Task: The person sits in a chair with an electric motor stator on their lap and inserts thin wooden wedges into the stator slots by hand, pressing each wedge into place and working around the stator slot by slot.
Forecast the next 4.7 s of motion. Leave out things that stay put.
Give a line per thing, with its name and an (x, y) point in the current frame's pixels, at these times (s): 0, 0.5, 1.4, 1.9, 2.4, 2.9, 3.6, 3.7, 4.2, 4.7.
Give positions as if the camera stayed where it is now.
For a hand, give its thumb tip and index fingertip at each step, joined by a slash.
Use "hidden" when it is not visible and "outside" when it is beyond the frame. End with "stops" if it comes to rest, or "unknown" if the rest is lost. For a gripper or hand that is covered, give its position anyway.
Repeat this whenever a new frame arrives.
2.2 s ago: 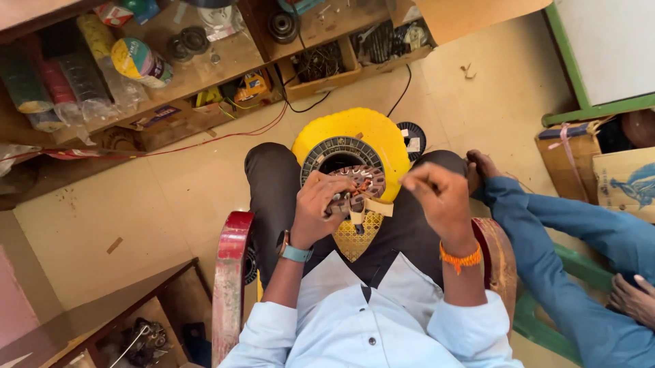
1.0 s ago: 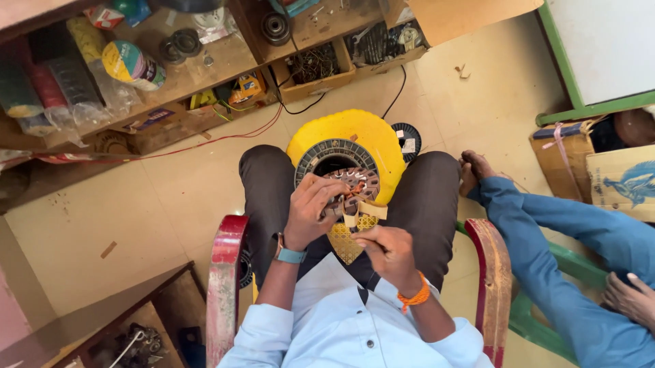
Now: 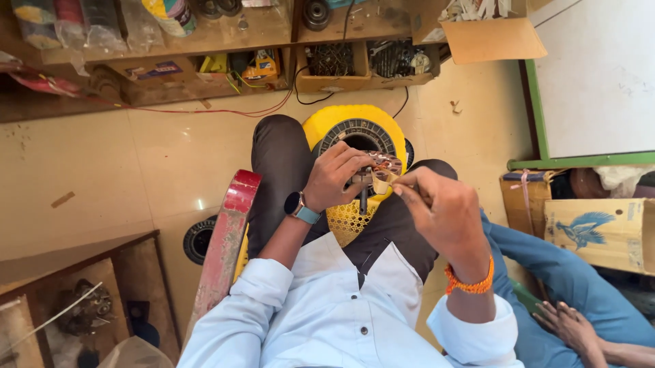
left hand: (366, 180)/(372, 161) (367, 180)/(370, 159) (352, 187)/(375, 166) (354, 189)/(375, 166) (358, 194)/(365, 179) (363, 181)/(370, 170) (364, 187)/(365, 161) (364, 187)/(366, 152) (351, 190)/(383, 167) (347, 195)/(375, 170)
right hand: (397, 187)/(401, 182) (385, 124)/(389, 123) (411, 202)/(410, 201) (369, 210)/(365, 203) (369, 219)/(364, 209) (382, 231)/(389, 226) (378, 110)/(382, 109) (381, 114)/(384, 112) (437, 161)/(436, 162) (384, 221)/(383, 218)

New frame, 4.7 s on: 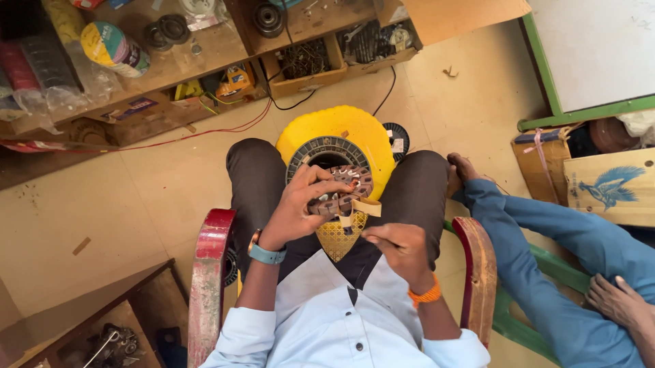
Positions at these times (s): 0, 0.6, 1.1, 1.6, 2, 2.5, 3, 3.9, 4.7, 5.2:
folded tan strip: (361, 209) (361, 208) (365, 209) (364, 212) (363, 214) (362, 205) (370, 197) (363, 195) (371, 201) (373, 214)
left hand: (325, 216)/(347, 187) (329, 214)/(345, 188) (340, 219)/(346, 191) (338, 220)/(346, 193) (337, 220)/(348, 191) (326, 210)/(343, 182) (350, 206)/(335, 194) (347, 197)/(339, 190) (349, 214)/(341, 190) (329, 219)/(340, 199)
right hand: (370, 234)/(368, 232) (384, 225)/(359, 222) (385, 217)/(375, 220) (399, 205)/(392, 215) (368, 239)/(365, 234) (347, 233)/(340, 226) (354, 247)/(351, 237) (362, 201)/(353, 196) (358, 151)/(363, 146) (377, 157)/(380, 155)

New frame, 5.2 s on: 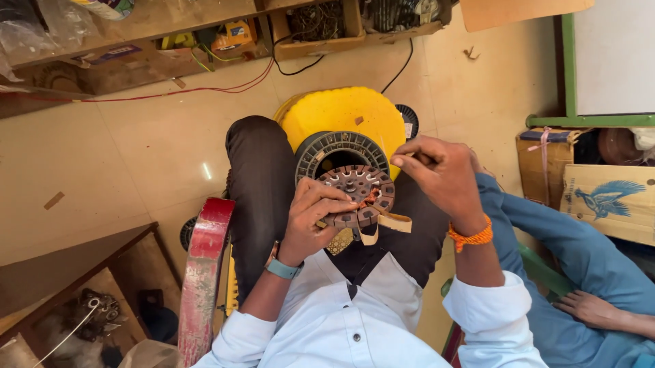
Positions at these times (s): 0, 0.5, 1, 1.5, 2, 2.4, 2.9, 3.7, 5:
round slotted motor stator: (355, 195) (353, 194) (352, 191) (353, 189) (353, 190) (355, 190) (356, 191) (355, 193) (334, 177)
folded tan strip: (386, 222) (381, 219) (379, 212) (380, 207) (388, 205) (375, 209) (391, 209) (383, 214) (345, 174)
left hand: (336, 219)/(352, 203) (335, 216)/(349, 200) (330, 211)/(347, 196) (332, 206)/(348, 192) (359, 206)/(359, 201) (359, 205)/(361, 199) (362, 213)/(358, 193) (360, 215)/(366, 194) (337, 194)/(342, 168)
right hand: (398, 160)/(401, 158) (412, 219)/(410, 213) (371, 233)/(368, 232) (362, 223)/(351, 214) (360, 263)/(362, 258) (375, 229)/(378, 224) (369, 142)/(370, 138) (411, 213)/(408, 207) (407, 176)/(384, 172)

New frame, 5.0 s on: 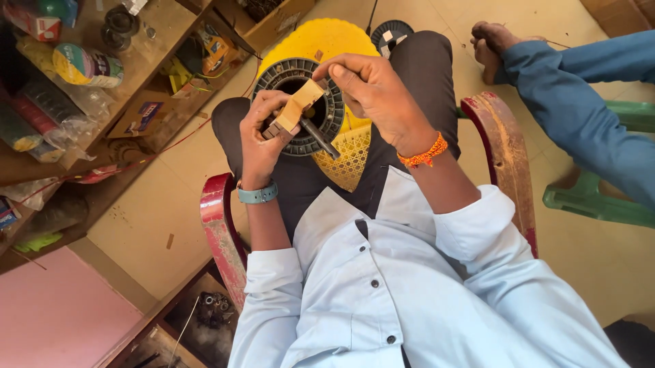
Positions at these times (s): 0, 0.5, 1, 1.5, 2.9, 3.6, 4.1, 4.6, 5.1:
round slotted motor stator: (290, 112) (289, 108) (300, 120) (309, 121) (309, 121) (310, 121) (310, 120) (309, 117) (310, 111)
folded tan strip: (299, 104) (296, 98) (314, 133) (332, 138) (337, 136) (331, 137) (342, 134) (341, 123) (345, 109)
left hand: (301, 126)/(293, 100) (296, 125)/(287, 98) (293, 150)/(296, 117) (302, 154)/(308, 121) (307, 153)/(313, 121) (309, 151)/(311, 122) (307, 153)/(312, 120) (318, 143)/(294, 133) (331, 120)/(306, 125)
right hand: (332, 69)/(314, 79) (336, 121)/(318, 116) (350, 139)/(327, 130) (354, 119)/(349, 125) (367, 134)/(349, 130) (356, 143)/(337, 139) (355, 151)/(345, 144) (347, 154)/(334, 147) (340, 171)/(333, 164)

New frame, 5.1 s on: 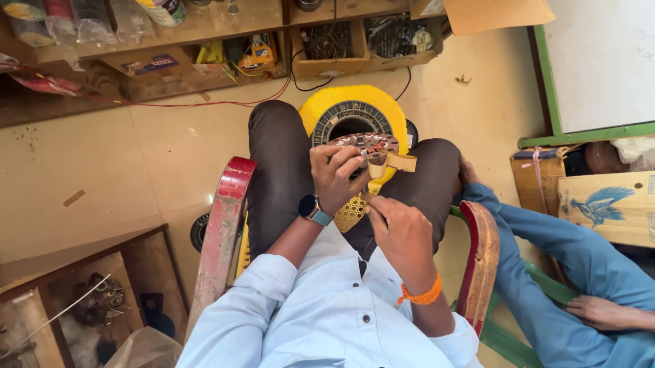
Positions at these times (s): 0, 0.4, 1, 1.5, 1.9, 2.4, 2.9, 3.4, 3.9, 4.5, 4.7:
folded tan strip: (392, 163) (378, 167) (399, 161) (393, 171) (395, 194) (395, 184) (390, 165) (387, 173) (391, 200) (390, 195) (389, 195)
left hand: (370, 166)/(359, 158) (374, 166)/(358, 156) (373, 167)/(361, 154) (367, 176)/(374, 149) (361, 183)/(369, 155) (348, 175)/(362, 144) (354, 177)/(356, 145) (356, 184)/(364, 154) (356, 175)/(364, 162) stops
right hand: (369, 209)/(365, 200) (381, 165)/(384, 162) (382, 118)/(388, 114) (415, 173)/(410, 167) (390, 196)/(388, 189) (377, 195)/(372, 189) (384, 194)/(400, 173) (400, 175)/(410, 163) (405, 199)/(415, 196) stops

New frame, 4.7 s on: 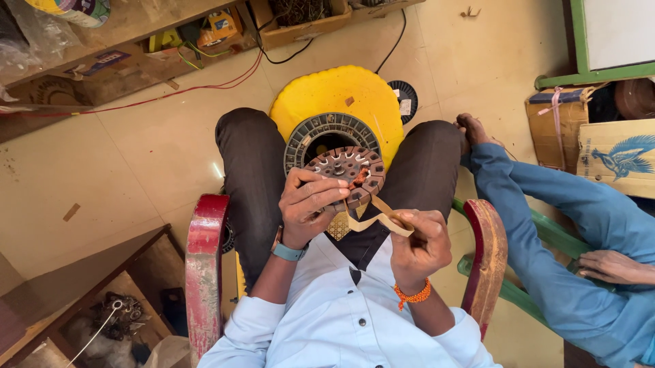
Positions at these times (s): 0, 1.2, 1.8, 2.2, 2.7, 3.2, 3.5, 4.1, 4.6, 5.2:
folded tan strip: (381, 219) (372, 206) (372, 207) (377, 205) (376, 206) (359, 206) (355, 209) (355, 212) (354, 207) (354, 178)
left hand: (339, 198)/(346, 190) (342, 203)/(347, 190) (347, 208)/(359, 179) (327, 192)/(335, 161) (351, 181)/(363, 175) (339, 182)/(354, 177) (341, 187)/(351, 182) (335, 184)/(343, 181) (338, 183)/(342, 169) (333, 207)/(334, 168)
right hand: (394, 219)/(406, 216) (382, 202)/(389, 196) (381, 202)/(386, 200) (385, 201)/(389, 194) (376, 202)/(388, 197) (358, 197)/(375, 197) (357, 196)/(365, 196) (353, 198)/(362, 202) (352, 195)/(361, 201) (356, 179)/(362, 179)

